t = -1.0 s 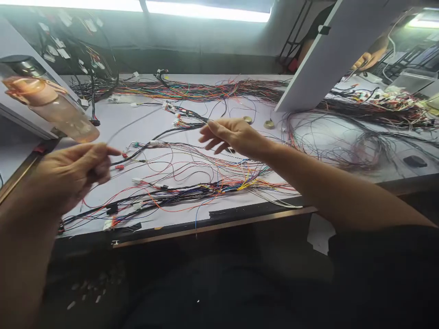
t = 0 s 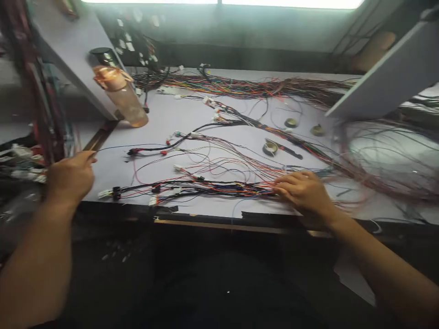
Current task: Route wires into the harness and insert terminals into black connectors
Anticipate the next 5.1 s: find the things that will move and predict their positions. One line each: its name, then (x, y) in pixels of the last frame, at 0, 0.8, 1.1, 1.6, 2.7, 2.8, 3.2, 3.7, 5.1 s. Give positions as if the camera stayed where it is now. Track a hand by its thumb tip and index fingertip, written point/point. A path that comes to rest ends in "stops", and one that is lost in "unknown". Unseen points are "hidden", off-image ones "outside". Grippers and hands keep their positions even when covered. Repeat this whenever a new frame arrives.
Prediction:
multicolored wire harness with black connector: (202, 189) (224, 190) (219, 194) (212, 196) (215, 193) stops
right hand: (272, 188)/(270, 187) (162, 200)/(156, 196) (161, 203)/(152, 201) (97, 193)/(104, 191) (153, 190)/(152, 185) (142, 192)/(142, 187) (140, 195)/(140, 197) (138, 202)/(139, 200) (135, 208)/(140, 214)

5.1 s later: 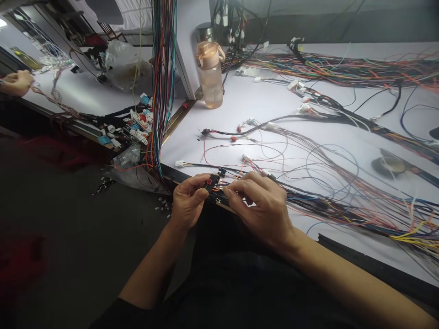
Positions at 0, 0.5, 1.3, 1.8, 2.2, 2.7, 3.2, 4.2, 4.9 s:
multicolored wire harness with black connector: (305, 201) (305, 201) (306, 198) (307, 198) (307, 199) (310, 203) (306, 202) (298, 195) (273, 177)
left hand: (207, 192)/(205, 179) (213, 197)/(209, 183) (219, 203)/(215, 189) (220, 203)/(215, 188) (220, 206)/(217, 192) (194, 175)/(191, 161) (168, 136)/(173, 131) (180, 136)/(185, 136) (185, 128)/(190, 127)
right hand: (229, 187)/(229, 194) (230, 191)/(229, 198) (230, 193)/(229, 199) (234, 196)/(230, 198) (232, 201)/(227, 203) (213, 184)/(219, 156) (221, 170)/(225, 176) (231, 177)/(229, 175) (215, 130)/(216, 135)

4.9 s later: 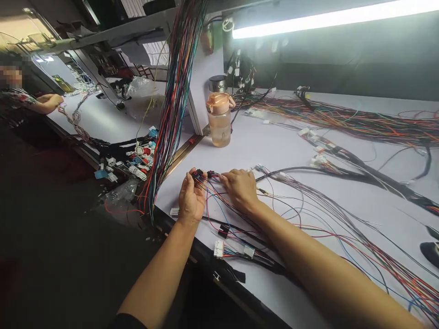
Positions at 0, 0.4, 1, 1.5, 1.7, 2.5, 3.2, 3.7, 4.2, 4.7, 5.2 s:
multicolored wire harness with black connector: (292, 256) (281, 247) (276, 244) (276, 245) (277, 245) (281, 251) (277, 250) (276, 246) (279, 244) (279, 242) (277, 240)
black-taped wire harness with black connector: (281, 171) (274, 173) (271, 173) (271, 173) (272, 173) (276, 173) stops

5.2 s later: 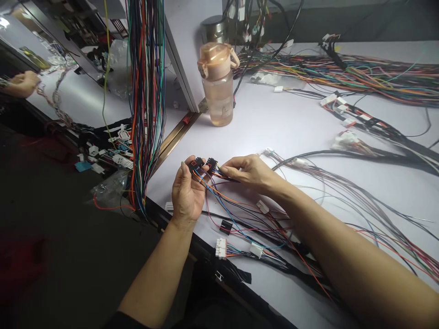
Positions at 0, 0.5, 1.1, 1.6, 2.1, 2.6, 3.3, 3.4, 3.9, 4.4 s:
multicolored wire harness with black connector: (292, 247) (290, 244) (285, 240) (284, 240) (283, 239) (291, 245) (336, 280) (332, 276) (326, 284) (339, 286)
left hand: (184, 162)/(192, 160) (186, 166)/(194, 162) (188, 167)/(196, 164) (188, 166)/(196, 164) (185, 166)/(194, 162) (184, 164)/(192, 162) (183, 163)/(190, 161) (183, 162)/(191, 161) (179, 155)/(189, 153) (164, 177)/(176, 174)
right hand: (220, 170)/(221, 177) (224, 173)/(223, 177) (223, 173)/(224, 178) (223, 174)/(225, 179) (223, 173)/(224, 178) (223, 175)/(223, 179) (418, 241)/(393, 228) outside/(419, 253) outside outside

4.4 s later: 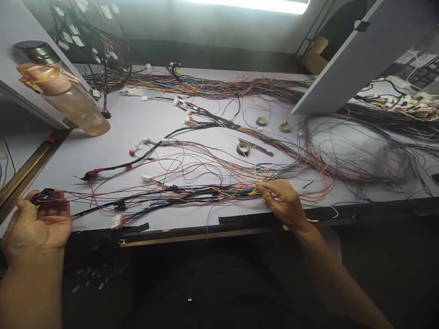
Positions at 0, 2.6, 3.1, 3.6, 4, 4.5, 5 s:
multicolored wire harness with black connector: (184, 195) (193, 194) (184, 195) (181, 198) (179, 200) (175, 202) (180, 201)
right hand: (260, 188)/(256, 187) (253, 209)/(245, 200) (265, 199)/(259, 193) (195, 175)/(187, 159) (187, 180)/(178, 168) (201, 194)/(197, 188) (219, 184)/(212, 174)

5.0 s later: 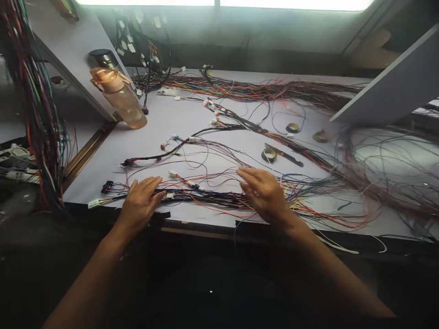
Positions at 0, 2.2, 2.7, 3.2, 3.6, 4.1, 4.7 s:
multicolored wire harness with black connector: (199, 197) (191, 194) (194, 192) (194, 193) (194, 191) (194, 190) (208, 189)
right hand: (241, 187)/(234, 175) (203, 188)/(205, 190) (208, 188)/(208, 191) (208, 187)/(205, 189) (208, 187)/(205, 190) (206, 189)/(205, 192) (235, 197)/(232, 186)

